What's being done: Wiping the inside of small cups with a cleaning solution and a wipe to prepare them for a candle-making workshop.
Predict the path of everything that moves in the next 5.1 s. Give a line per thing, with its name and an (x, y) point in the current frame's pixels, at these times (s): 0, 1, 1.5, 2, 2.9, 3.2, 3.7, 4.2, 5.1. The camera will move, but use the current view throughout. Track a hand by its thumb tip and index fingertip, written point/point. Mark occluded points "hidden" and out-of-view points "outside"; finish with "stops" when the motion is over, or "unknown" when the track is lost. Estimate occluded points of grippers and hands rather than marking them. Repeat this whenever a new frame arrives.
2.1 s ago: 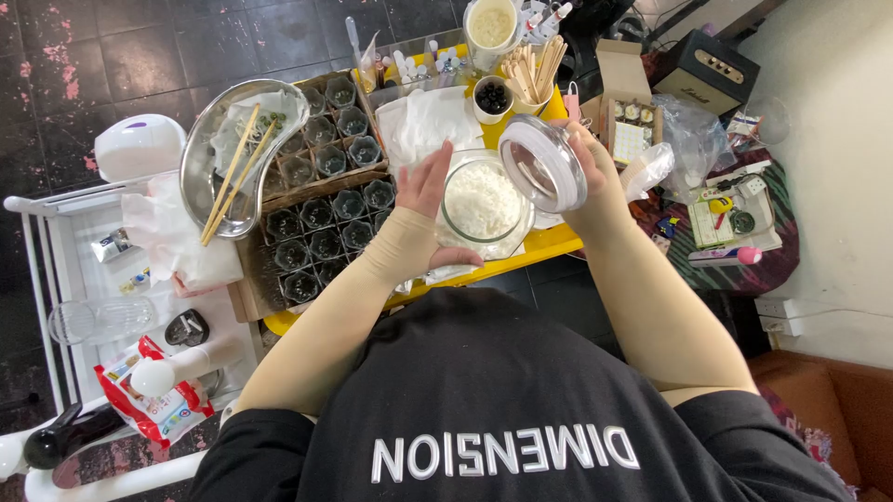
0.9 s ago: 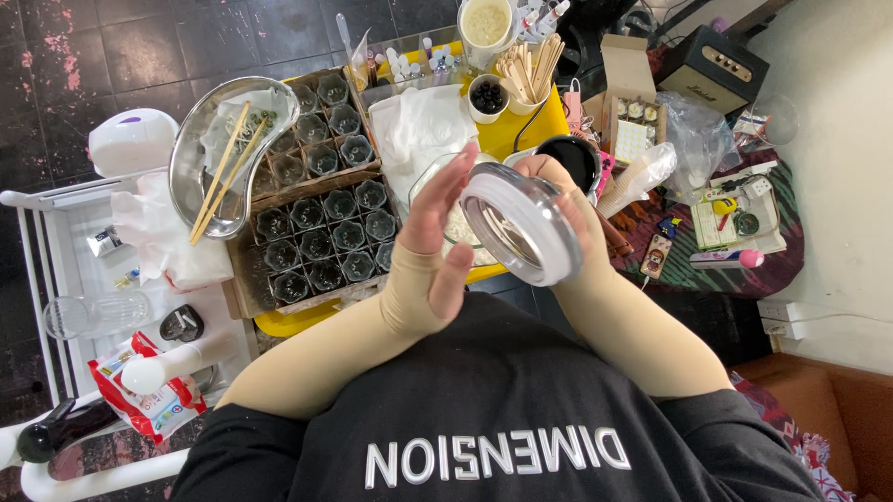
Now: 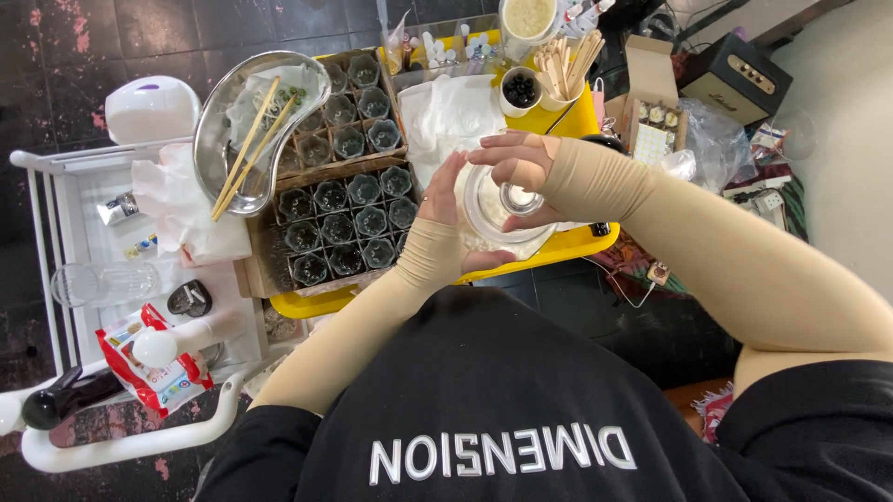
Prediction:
round glass jar lid: (508, 199) (512, 203) (511, 207) (509, 191) (506, 199) (485, 193) (469, 200) (475, 241) (749, 396)
glass jar of white wax flakes: (502, 212) (506, 213) (503, 214) (499, 204) (497, 216) (484, 209) (478, 211) (486, 239) (716, 382)
left hand: (509, 262)/(455, 158) (511, 264)/(437, 150) (513, 267)/(430, 162) (516, 250)/(436, 156) (498, 267)/(497, 154) (480, 259)/(479, 165) (472, 262)/(466, 168) (471, 318)/(478, 203) (678, 417)/(775, 389)
right hand: (511, 231)/(504, 188) (520, 239)/(504, 199) (508, 241)/(504, 203) (485, 201)/(507, 163) (536, 238)/(508, 236) (547, 227)/(505, 230) (535, 233)/(515, 231) (562, 249)/(522, 225) (635, 376)/(647, 338)

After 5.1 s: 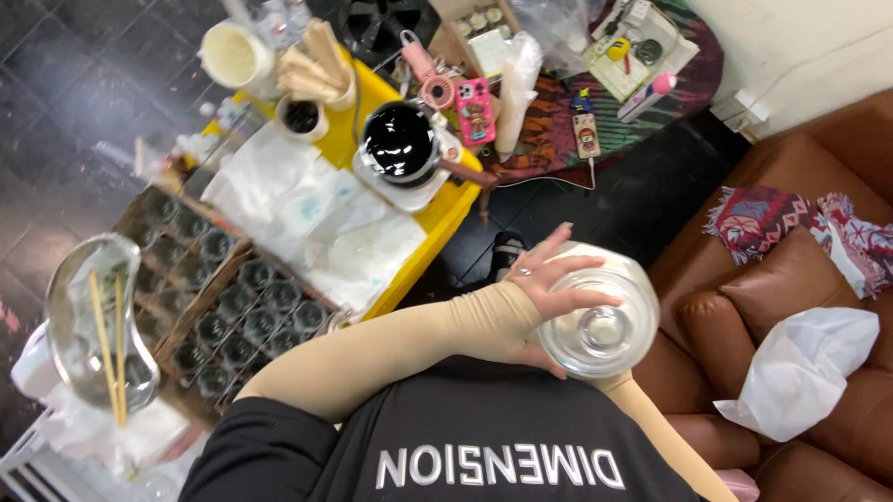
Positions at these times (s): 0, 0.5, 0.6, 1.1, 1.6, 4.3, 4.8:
round glass jar lid: (600, 325) (654, 185) (654, 161) (609, 73) (575, 24) hidden hidden
glass jar of white wax flakes: (596, 307) (624, 206) (620, 188) (567, 106) (535, 84) hidden hidden
plastic sleeve of white paper cups: (518, 86) (518, 86) (518, 86) (518, 86) (518, 86) outside (532, 2)
left hand: (556, 381)/(613, 307) (643, 238)/(651, 177) (639, 214)/(641, 154) (601, 128)/(591, 83) (572, 77)/(552, 41) (574, 111)/outside (534, 148)/(459, 98)
right hand: (543, 334)/(540, 287) (664, 198)/(625, 195) (659, 167)/(619, 169) (571, 80)/(558, 86) (530, 69)/(520, 77) outside outside

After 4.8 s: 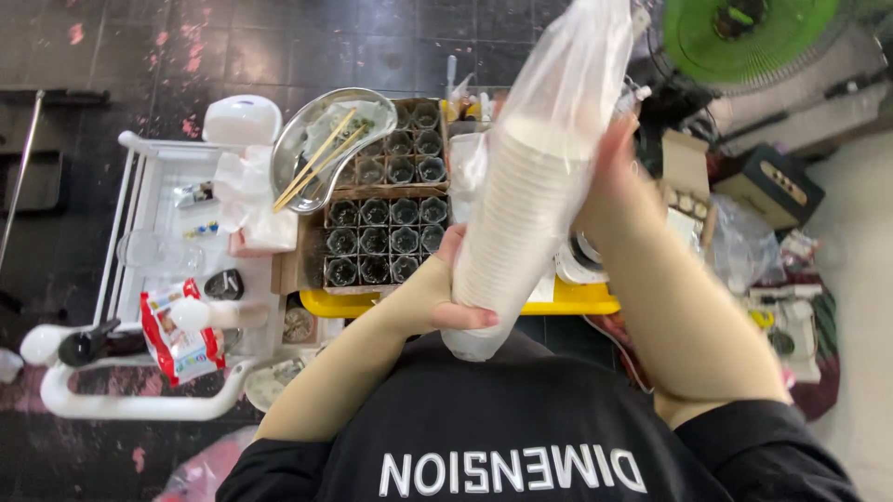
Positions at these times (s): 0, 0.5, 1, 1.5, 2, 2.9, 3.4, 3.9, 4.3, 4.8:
plastic sleeve of white paper cups: (527, 209) (568, 170) (508, 199) (606, 245) (808, 260) outside (886, 226) (857, 229) (849, 232) (804, 224)
white tissue sheet: (241, 188) (241, 188) (250, 177) (143, 119) (529, 150) (527, 238) (530, 238) (529, 242) (531, 232) (522, 234)
left hand: (490, 319)/(486, 222) (316, 221)/(280, 201) (232, 167)/(225, 172) (135, 100)/(130, 89) (539, 204)/(541, 211) (554, 266)/(565, 231) (556, 289)/(571, 248) (556, 297)/(561, 251) (556, 286)/(562, 238) (540, 284)/(541, 241)
right hand: (632, 108)/(529, 75) (619, 168)/(592, 116) (634, 215)/(589, 194) (716, 296)/(688, 255) (863, 324)/(813, 277) outside/(856, 263) (887, 304)/(849, 257) (877, 294)/(839, 244) (868, 296)/(824, 253) (847, 274)/(796, 235)

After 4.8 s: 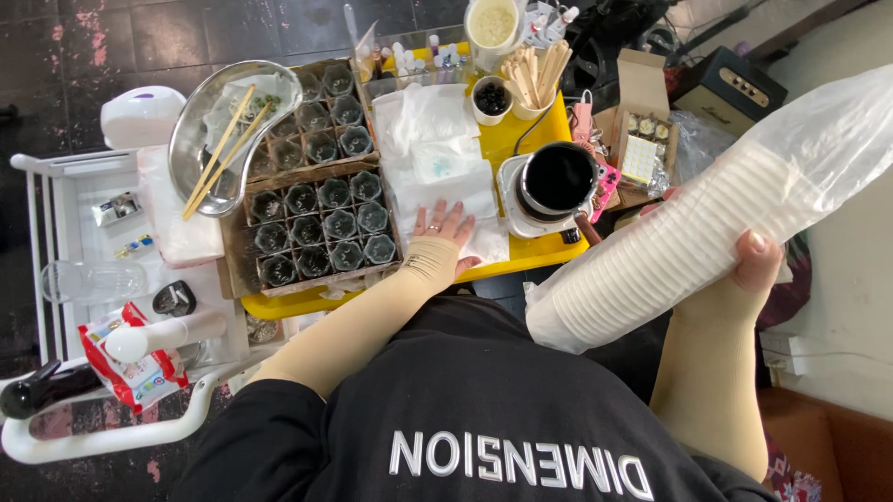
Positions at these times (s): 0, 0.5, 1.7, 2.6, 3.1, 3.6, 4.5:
plastic sleeve of white paper cups: (673, 240) (450, 206) (428, 242) (425, 243) (435, 245) (444, 247) (452, 251)
white tissue sheet: hidden hidden hidden hidden hidden (141, 198) (151, 226)
soft pack of tissues: (181, 212) (181, 212) (207, 203) (199, 209) (199, 211) (169, 224) (181, 233)
left hand: (476, 262)/(470, 216) (380, 303)/(371, 258) (170, 206)/(153, 189) (170, 219)/(162, 209) (165, 225)/(159, 205) (122, 226)/(109, 219) (109, 215)/(100, 218)
right hand: (749, 242)/(702, 196) (479, 206)/(446, 157) (463, 227)/(443, 196) (452, 224)/(432, 185) (462, 225)/(442, 190) (474, 227)/(453, 192) (482, 230)/(463, 195)

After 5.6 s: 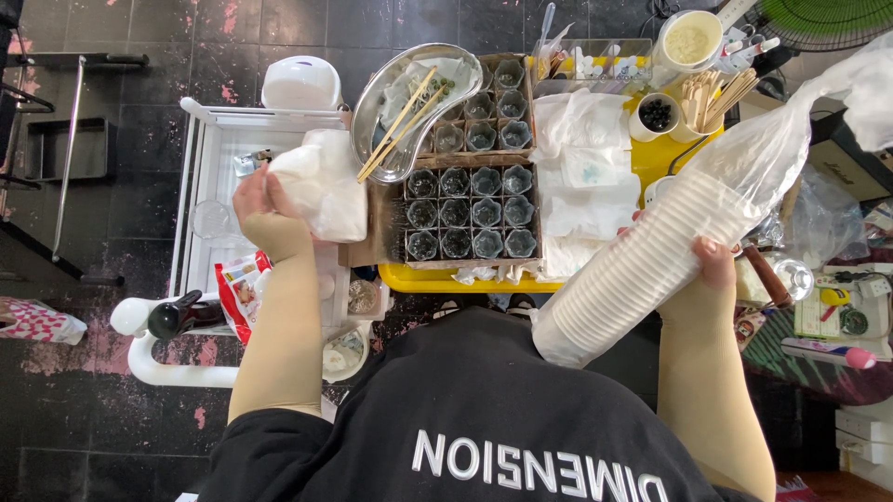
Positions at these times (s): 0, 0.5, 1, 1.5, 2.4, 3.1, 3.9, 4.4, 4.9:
plastic sleeve of white paper cups: (646, 262) (648, 265) (647, 264) (647, 263) (758, 254) (892, 257) (892, 252) outside (891, 236)
white tissue sheet: (307, 179) (293, 170) (264, 171) (218, 185) (425, 245) (571, 165) (609, 173) (591, 152) (584, 147)
left hand: (272, 176)/(265, 166) (237, 169)/(250, 152) (213, 166)/(219, 151) (139, 206)/(169, 163) (455, 221)/(465, 190) (561, 171)/(548, 138) (607, 174)/(619, 162) (578, 124)/(581, 122) (607, 184)/(605, 134)
right hand: (704, 242)/(660, 205) (701, 246)/(664, 204) (701, 242)/(661, 212) (708, 241)/(659, 220) (834, 252)/(779, 207) outside outside outside outside

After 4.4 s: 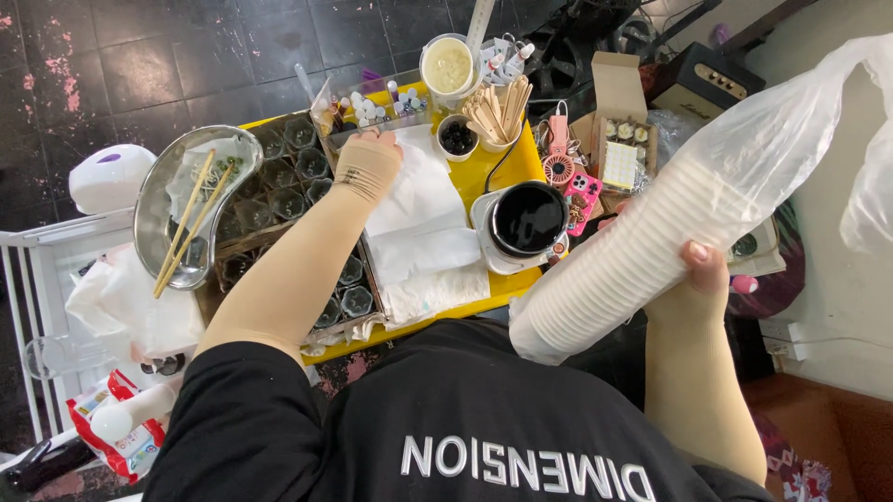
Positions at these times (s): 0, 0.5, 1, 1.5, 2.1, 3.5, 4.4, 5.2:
plastic sleeve of white paper cups: (635, 251) (627, 246) (632, 245) (628, 246) (640, 255) (282, 229) (298, 222) (298, 222)
white tissue sheet: (412, 181) (401, 180) (407, 194) (405, 202) (413, 208) (418, 185) (400, 194) (416, 236)
left hand: (385, 159)/(390, 155) (436, 209)/(418, 160) (435, 190)/(429, 174) (442, 246)/(443, 200) (429, 247)/(420, 229) (442, 255)/(431, 226) (435, 259)/(421, 225) (414, 244)/(422, 193)
right hand: (690, 248)/(650, 208) (680, 241)/(634, 197) (687, 241)/(638, 199) (684, 241)/(640, 200) (696, 253)/(646, 216) (244, 192)/(284, 150) (322, 177)/(334, 164) (438, 294)/(434, 290)

